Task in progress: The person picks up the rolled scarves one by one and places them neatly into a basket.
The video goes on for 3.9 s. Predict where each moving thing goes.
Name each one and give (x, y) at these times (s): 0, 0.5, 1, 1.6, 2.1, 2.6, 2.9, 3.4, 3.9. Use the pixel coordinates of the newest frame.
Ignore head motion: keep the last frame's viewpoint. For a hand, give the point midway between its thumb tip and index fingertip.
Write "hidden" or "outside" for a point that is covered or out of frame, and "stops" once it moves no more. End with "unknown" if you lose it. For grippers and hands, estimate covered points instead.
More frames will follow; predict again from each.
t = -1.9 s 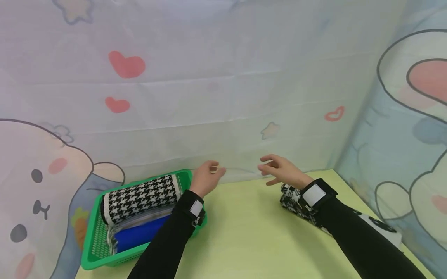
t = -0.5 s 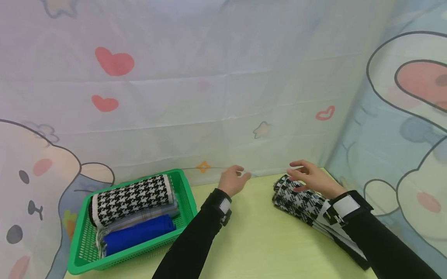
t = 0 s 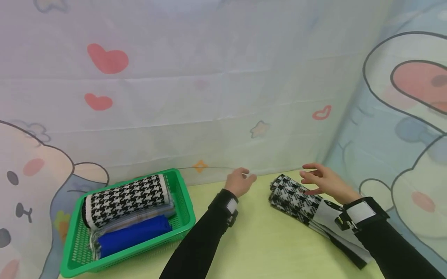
left hand: (256, 171) (265, 174) (269, 175) (271, 178) (273, 178) (273, 178) (274, 179) (275, 179) (279, 182)
right hand: (301, 167) (320, 173) (335, 181) (361, 193) (383, 203) (394, 218) (388, 225) (380, 228) (372, 228)

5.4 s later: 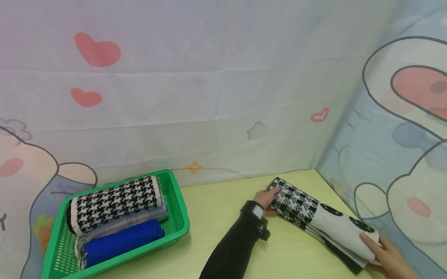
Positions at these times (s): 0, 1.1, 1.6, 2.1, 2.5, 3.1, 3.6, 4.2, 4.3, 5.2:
rolled black-and-white plaid scarf with panda eyes: (318, 218) (314, 215) (310, 211) (306, 206) (302, 203) (296, 199) (289, 196) (280, 192) (280, 192) (269, 188)
left hand: (277, 187) (273, 184) (269, 181) (264, 177) (259, 175) (253, 173) (246, 170) (237, 169) (236, 169) (225, 169)
right hand: (361, 227) (359, 222) (356, 218) (351, 211) (344, 206) (337, 199) (328, 194) (320, 187) (320, 187) (307, 184)

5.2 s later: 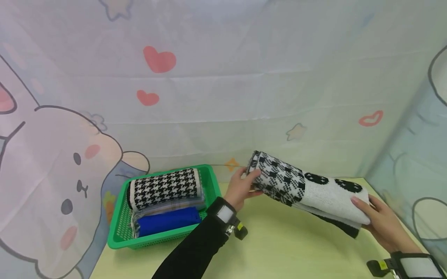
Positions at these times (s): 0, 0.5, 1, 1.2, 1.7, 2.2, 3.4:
rolled black-and-white plaid scarf with panda eyes: (305, 190) (298, 188) (287, 187) (282, 185) (271, 183) (270, 182) (267, 183)
left hand: (260, 167) (253, 167) (241, 169) (234, 169) (224, 170) stops
right hand: (350, 191) (343, 186) (332, 182) (326, 181) (315, 175) stops

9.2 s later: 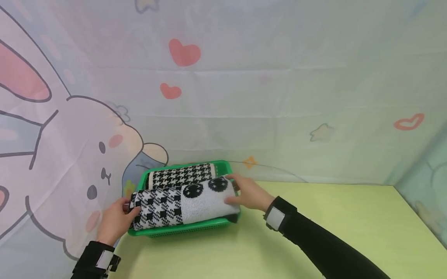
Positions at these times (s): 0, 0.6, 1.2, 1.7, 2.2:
left hand: (149, 198) (153, 200) (147, 198) (148, 195) (172, 190)
right hand: (231, 184) (228, 184) (234, 183) (242, 179) (256, 181)

